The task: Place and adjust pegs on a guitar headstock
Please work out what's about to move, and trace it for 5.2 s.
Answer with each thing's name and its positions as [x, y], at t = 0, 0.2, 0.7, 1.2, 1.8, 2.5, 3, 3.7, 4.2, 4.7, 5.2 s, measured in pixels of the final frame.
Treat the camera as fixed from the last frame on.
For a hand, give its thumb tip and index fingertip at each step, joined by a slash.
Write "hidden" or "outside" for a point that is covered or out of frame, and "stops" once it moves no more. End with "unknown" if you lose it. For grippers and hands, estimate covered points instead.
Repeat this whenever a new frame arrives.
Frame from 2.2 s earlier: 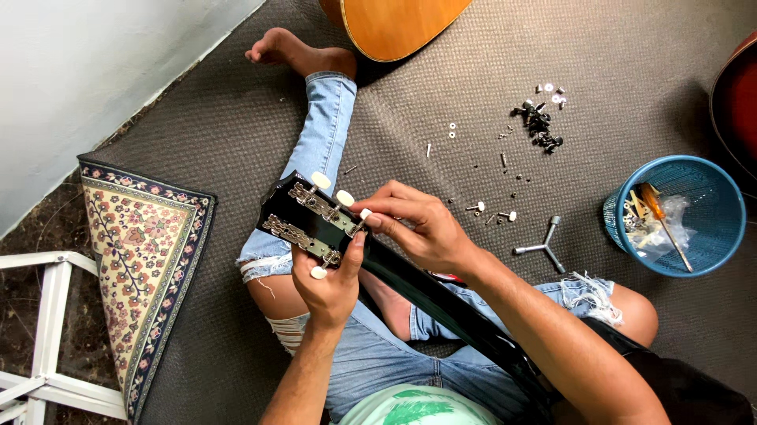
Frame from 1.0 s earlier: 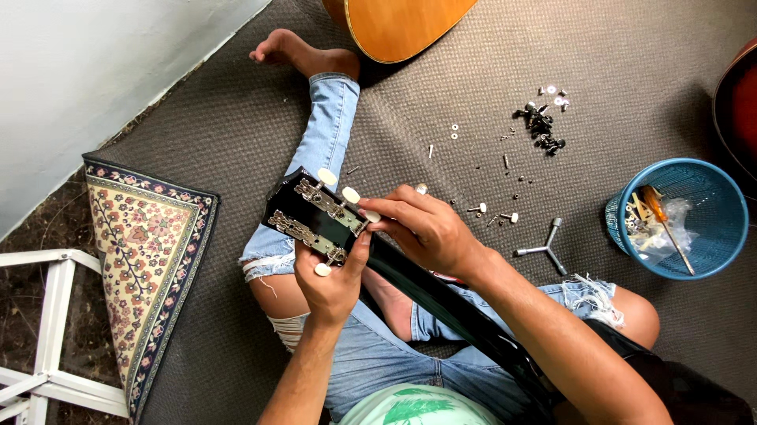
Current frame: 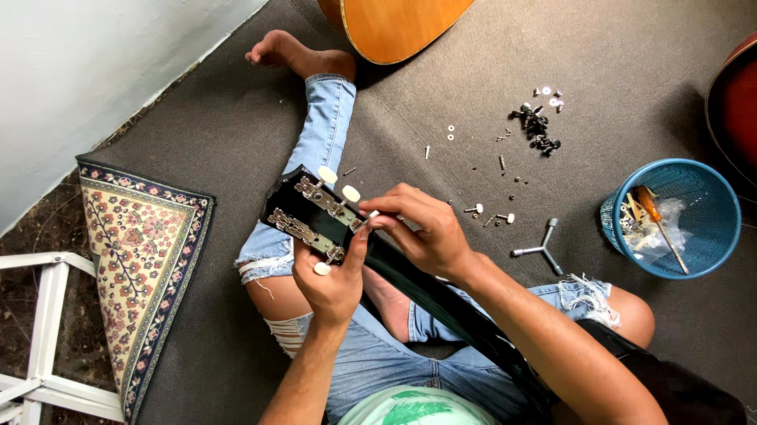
black acoustic guitar: [473, 329] [472, 329] [472, 329] [474, 330] [473, 329] [472, 331] [472, 329] [512, 347] [513, 348] [477, 331] [482, 335]
white-knobbed tuning peg: [371, 216] [370, 217] [369, 218] [372, 216] [371, 217] [373, 213] [370, 211] [443, 222] [468, 226] stops
white-knobbed tuning peg: [507, 218] [507, 218] [507, 218] [507, 218] [507, 218] [507, 218] [507, 218] [508, 217] [509, 217] [422, 187] [369, 221]
right hand: [369, 218]/[359, 208] [368, 218]/[359, 209] [369, 216]/[360, 211] [372, 216]/[363, 214] [372, 215]/[363, 214] [375, 209]/[363, 208] [373, 210]/[361, 209] [485, 198]/[490, 200] [512, 222]/[509, 214] [426, 194]/[418, 184] [377, 225]/[374, 215]

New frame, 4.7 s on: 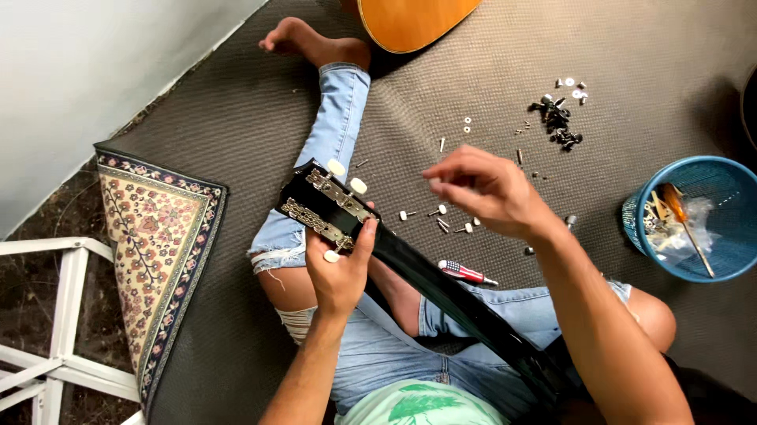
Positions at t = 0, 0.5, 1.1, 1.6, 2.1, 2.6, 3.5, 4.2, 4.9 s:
black acoustic guitar: [487, 329] [493, 334] [489, 331] [488, 331] [488, 330] [490, 331] [496, 353] [514, 382] [511, 358]
white-knobbed tuning peg: [435, 181] [379, 215] [378, 214] [379, 213] [378, 213] [382, 208] [370, 227] [363, 272] [400, 228]
left hand: [376, 221]/[345, 204] [381, 227]/[341, 206] [377, 225]/[342, 209] [379, 223]/[341, 213] [377, 220]/[338, 213] [376, 217]/[339, 209] [367, 230]/[335, 219] [350, 254]/[320, 247] [397, 227]/[375, 217]
right hand: [438, 188]/[431, 178] [387, 218]/[385, 208] [383, 211]/[380, 201] [383, 213]/[371, 201] [379, 212]/[376, 208] [379, 207]/[375, 204] [447, 259]/[437, 234] [477, 380]/[491, 352] [482, 356]/[497, 335]

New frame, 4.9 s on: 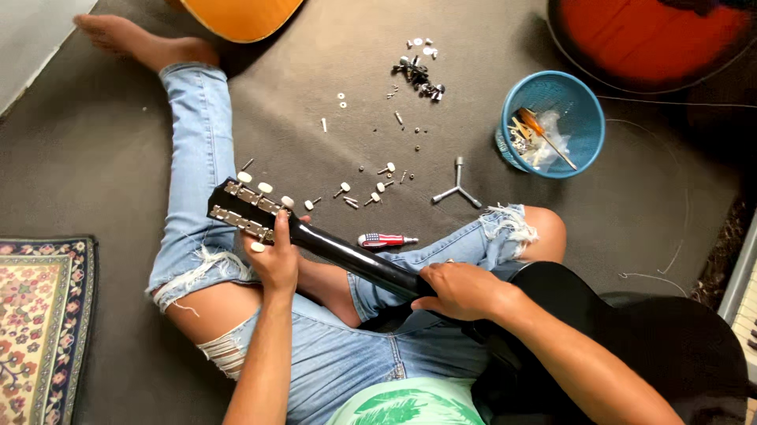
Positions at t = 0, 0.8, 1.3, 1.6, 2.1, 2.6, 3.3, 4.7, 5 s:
black acoustic guitar: [440, 295] [419, 292] [421, 293] [416, 291] stops
white-knobbed tuning peg: [287, 202] [278, 197] [284, 196] [286, 195] [280, 195] [279, 196] [298, 182] [282, 194] [281, 195]
left hand: [291, 207]/[267, 206] [285, 204]/[260, 200] [287, 205]/[265, 203] [282, 203]/[264, 200] [284, 205]/[259, 201] [269, 215]/[259, 206] [265, 209]/[261, 200] [283, 206]/[257, 199] [283, 210]/[256, 204]
right hand: [416, 305]/[425, 282] [320, 179]/[305, 164] [343, 184]/[336, 187] [340, 188]/[337, 187] [278, 195]/[274, 190] [282, 197]/[276, 195] [305, 184]/[301, 173] [284, 195]/[279, 186] [283, 198]/[278, 189]

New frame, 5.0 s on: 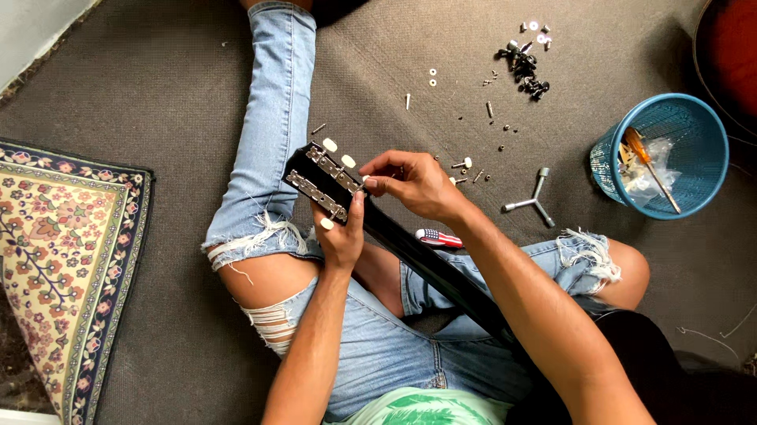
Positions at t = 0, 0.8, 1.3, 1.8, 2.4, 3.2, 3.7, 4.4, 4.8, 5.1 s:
white-knobbed tuning peg: [367, 179] [394, 167] [394, 167] [394, 167] [394, 167] [394, 167] [394, 167] [394, 167] [395, 172] [375, 172]
white-knobbed tuning peg: hidden hidden [377, 166] [359, 193] [358, 194] [357, 192] [361, 189] [372, 196] stops
right hand: [368, 183]/[364, 172] [376, 196]/[369, 191] [378, 172]/[379, 151] [368, 195]/[361, 166] [369, 195]/[361, 166] [368, 194]/[362, 177] [365, 192]/[360, 187] [381, 196]/[377, 191] [401, 177]/[403, 172] [381, 179]/[379, 170]

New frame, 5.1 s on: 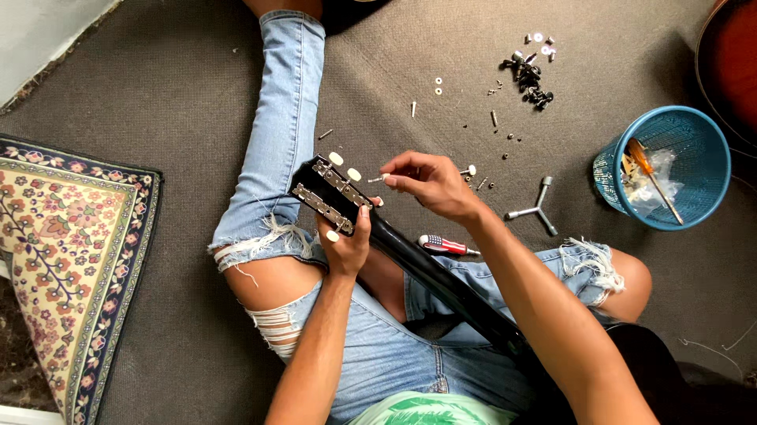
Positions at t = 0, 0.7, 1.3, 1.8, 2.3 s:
white-knobbed tuning peg: [382, 177] [373, 196] stops
right hand: [388, 184]/[385, 175] [374, 195]/[370, 191] [370, 197]/[367, 193] [374, 194]/[370, 193] [376, 192]/[370, 185]

